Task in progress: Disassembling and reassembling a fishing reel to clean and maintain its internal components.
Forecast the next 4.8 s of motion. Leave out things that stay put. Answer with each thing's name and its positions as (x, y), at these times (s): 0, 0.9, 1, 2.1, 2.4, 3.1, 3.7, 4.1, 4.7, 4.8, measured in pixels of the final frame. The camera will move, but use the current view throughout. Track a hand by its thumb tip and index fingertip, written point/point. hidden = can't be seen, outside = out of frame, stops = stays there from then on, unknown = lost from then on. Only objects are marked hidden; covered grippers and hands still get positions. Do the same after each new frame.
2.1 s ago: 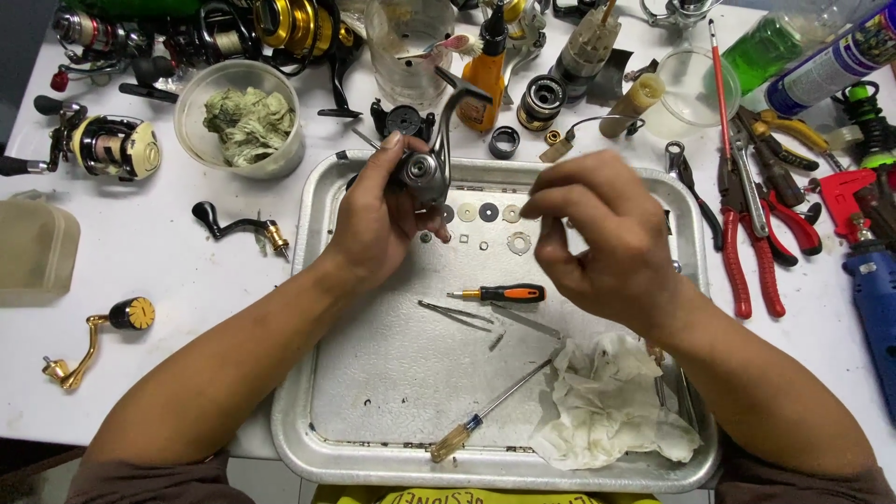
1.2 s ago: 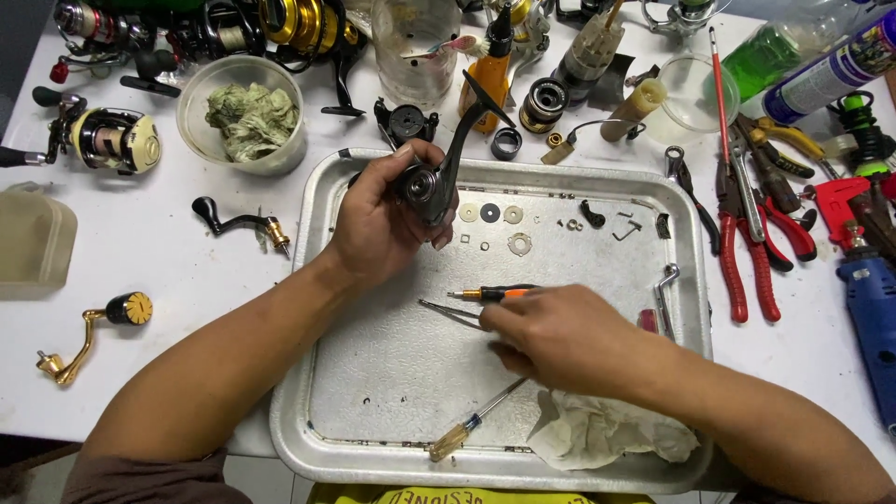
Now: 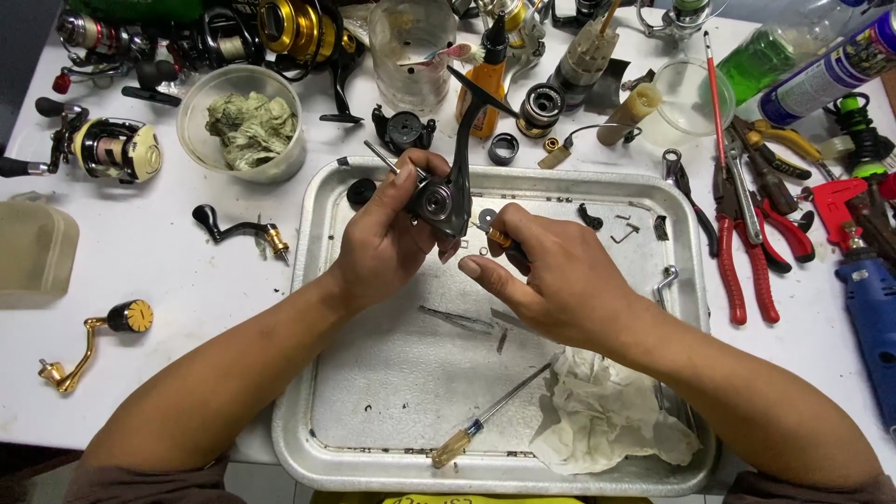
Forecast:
dark spinning reel body: (442, 200) (462, 219) (463, 219) (473, 225) (461, 217) (435, 213) (471, 213) (479, 218) (463, 212) (461, 212)
black and orange screwdriver: (507, 245) hidden hidden hidden hidden hidden hidden hidden (582, 318) (582, 318)
black reel side cover: (437, 203) (460, 227) (461, 228) (473, 233) (460, 224) (430, 217) (473, 221) (489, 228) (549, 176) (547, 179)
left hand: (407, 168)/(446, 169) (430, 206)/(456, 191) (432, 207)/(456, 193) (441, 216)/(459, 208) (435, 190)/(451, 178) (413, 169)/(442, 155) (439, 191)/(467, 156) (457, 213)/(479, 153) (444, 212)/(467, 152) (443, 215)/(463, 151)
right hand: (470, 259)/(494, 247) (491, 195)/(510, 271) (490, 194)/(511, 275) (499, 189)/(522, 267) (489, 180)/(501, 262) (528, 264)/(521, 272) (480, 266)/(512, 188) (475, 250)/(492, 193) (529, 214)/(535, 141) (535, 211)/(532, 144)

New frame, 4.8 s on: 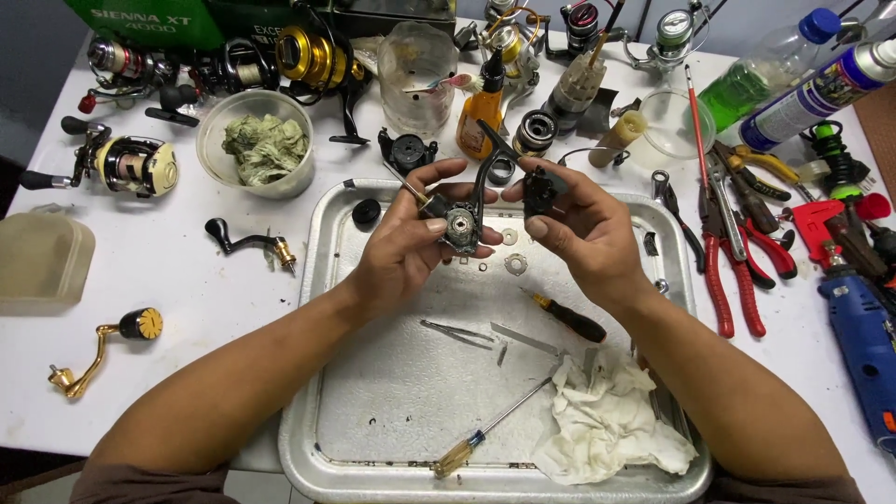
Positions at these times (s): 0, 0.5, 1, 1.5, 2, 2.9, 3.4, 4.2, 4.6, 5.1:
dark spinning reel body: (461, 224) (452, 218) (460, 221) (458, 219) (457, 217) (386, 159) (424, 188) (489, 249) (496, 256) (487, 244)
black reel side cover: (540, 195) (515, 223) (495, 262) (499, 262) (488, 260) (396, 281) (362, 287) stops
small metal ball bearing: (461, 225) (454, 218) (463, 225) (462, 223) (460, 221) (383, 160) (421, 191) hidden hidden (516, 260)
left hand: (445, 226)/(464, 168) (445, 226)/(452, 161) (468, 252)/(460, 162) (464, 243)/(458, 162) (462, 237)/(456, 164) (330, 128)/(380, 97) (390, 185)/(422, 117) (495, 275)/(503, 183) (500, 284)/(512, 201) (487, 260)/(502, 187)
right hand: (530, 223)/(526, 163) (541, 242)/(497, 216) (520, 269)/(475, 268) (514, 245)/(483, 283) (509, 249)/(467, 260) (400, 273)/(401, 292) (382, 299)/(397, 297) (499, 267)/(510, 253) (504, 272)/(508, 261) (512, 270)/(515, 254)

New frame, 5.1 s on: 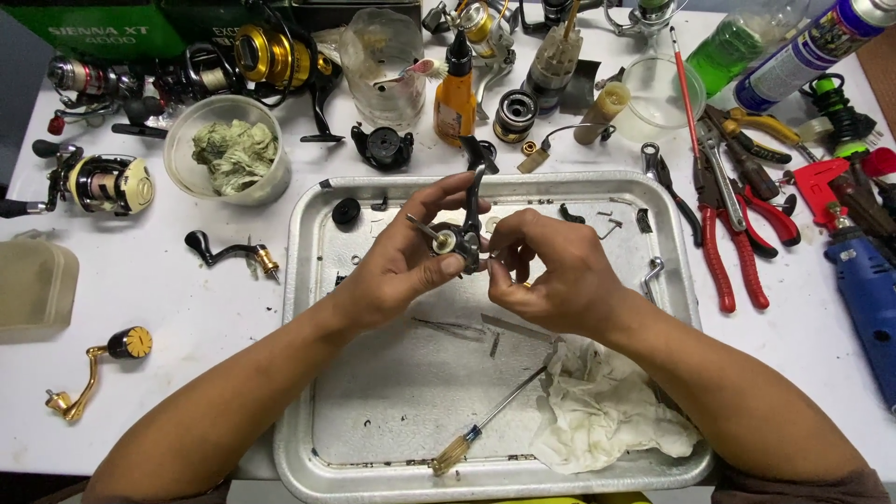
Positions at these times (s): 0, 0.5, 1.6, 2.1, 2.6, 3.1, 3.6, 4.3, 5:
dark spinning reel body: (459, 241) (441, 229) (351, 165) (360, 186) (408, 225) (411, 226) (416, 225) (414, 218) (415, 213)
small metal ball bearing: (493, 255) (512, 244) (404, 288) (384, 300) stops
left hand: (459, 259)/(472, 179) (410, 230)/(442, 157) (307, 169)/(338, 86) (325, 194)/(354, 112) (403, 245)/(414, 159) (410, 249)/(418, 164) (413, 244)/(423, 163) (385, 210)/(419, 162) (392, 200)/(410, 144)
right hand: (493, 264)/(493, 247) (524, 252)/(511, 233) (420, 303)/(406, 290) (415, 278)/(416, 266) (427, 241)/(430, 225) (432, 241)/(439, 234) (437, 237)/(442, 233) (455, 225)/(468, 207) (584, 404)/(596, 391)

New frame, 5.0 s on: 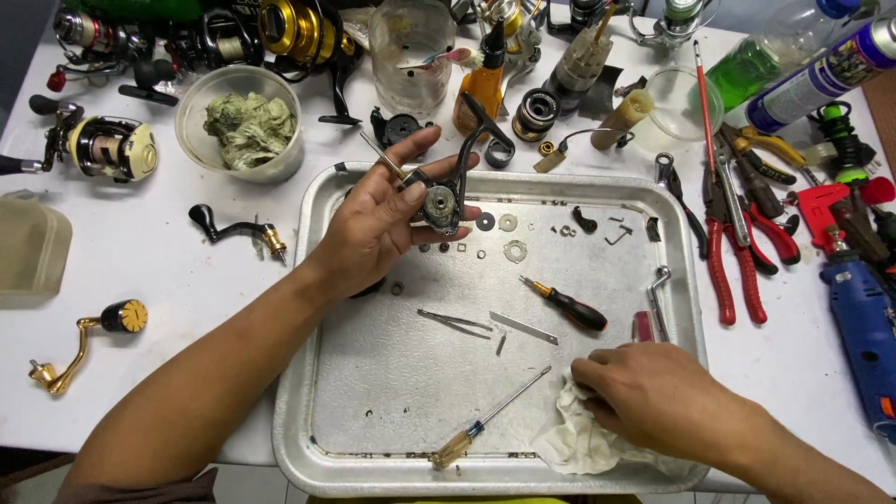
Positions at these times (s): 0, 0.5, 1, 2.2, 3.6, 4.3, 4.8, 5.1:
dark spinning reel body: (440, 203) (445, 215) (447, 219) (455, 233) (439, 268) (450, 256) stops
black and orange screwdriver: (568, 305) (557, 295) (548, 305) (512, 252) (539, 327) stops
left hand: (420, 188)/(438, 133) (416, 194)/(447, 138) (441, 241)/(440, 133) (466, 257)/(450, 138) (461, 243)/(465, 218) (456, 208)/(476, 226) (458, 215)/(476, 231) (467, 214)/(485, 230)
right hand: (586, 406)/(598, 393) (556, 305)/(571, 298) (546, 324)/(560, 295) (516, 261)/(511, 234) (463, 220)/(453, 163) (474, 203)/(460, 163) stops

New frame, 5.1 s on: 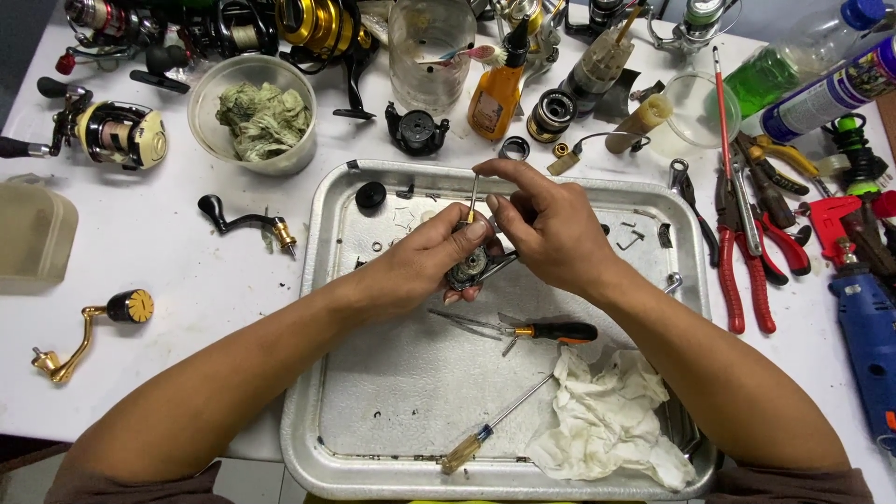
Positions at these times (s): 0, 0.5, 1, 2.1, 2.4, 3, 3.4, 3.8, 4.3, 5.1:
dark spinning reel body: (470, 262) (472, 264) (482, 250) (484, 254) (484, 248) (476, 241) (479, 228) (475, 232) (476, 234) (464, 265)
left hand: (486, 214)/(502, 231) (487, 224)/(500, 240) (483, 222)/(500, 220) (495, 241)/(510, 236) (492, 234)/(509, 234) (469, 201)/(499, 205) (469, 209)/(484, 194) (463, 204)/(473, 196) (475, 210)/(489, 198) (491, 224)/(487, 236)
right hand: (495, 197)/(477, 169) (502, 201)/(482, 169) (525, 194)/(508, 153) (517, 188)/(503, 207) (522, 181)/(507, 199) (523, 184)/(538, 165) (483, 236)/(502, 242) (483, 239)/(493, 238) (483, 243)/(500, 239) (501, 250)/(507, 241)

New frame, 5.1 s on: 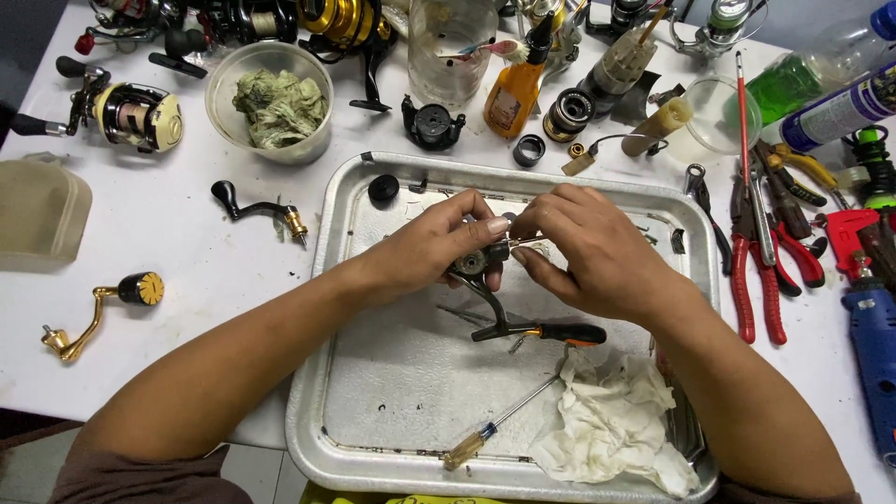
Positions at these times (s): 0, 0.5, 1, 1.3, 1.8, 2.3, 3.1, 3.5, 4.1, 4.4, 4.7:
dark spinning reel body: (476, 262) (475, 262) (474, 263) (476, 262) (474, 256) (464, 188) (478, 202) (480, 209) (491, 223) (504, 232) (500, 229)
crumpled white tissue: (613, 424) (613, 424) (613, 424) (613, 424) (613, 424) (613, 424) (581, 359) (550, 310) (548, 289) (540, 291) (531, 286)
left hand: (505, 221)/(500, 233) (506, 220)/(501, 235) (507, 220)/(500, 235) (507, 219)/(501, 235) (499, 212)/(505, 223) (444, 161)/(463, 147) (446, 171)/(471, 155) (448, 175)/(469, 171) (461, 216)/(479, 187) (484, 235)/(486, 197) (477, 225)/(486, 196)
right hand: (513, 248)/(520, 239) (516, 245)/(521, 251) (516, 247)/(518, 245) (514, 245)/(518, 243) (515, 247)/(516, 217) (592, 374)/(591, 335) (583, 343)/(554, 333) (549, 283)/(518, 257) (541, 276)/(542, 263) (527, 273)/(528, 257) (522, 276)/(516, 249)

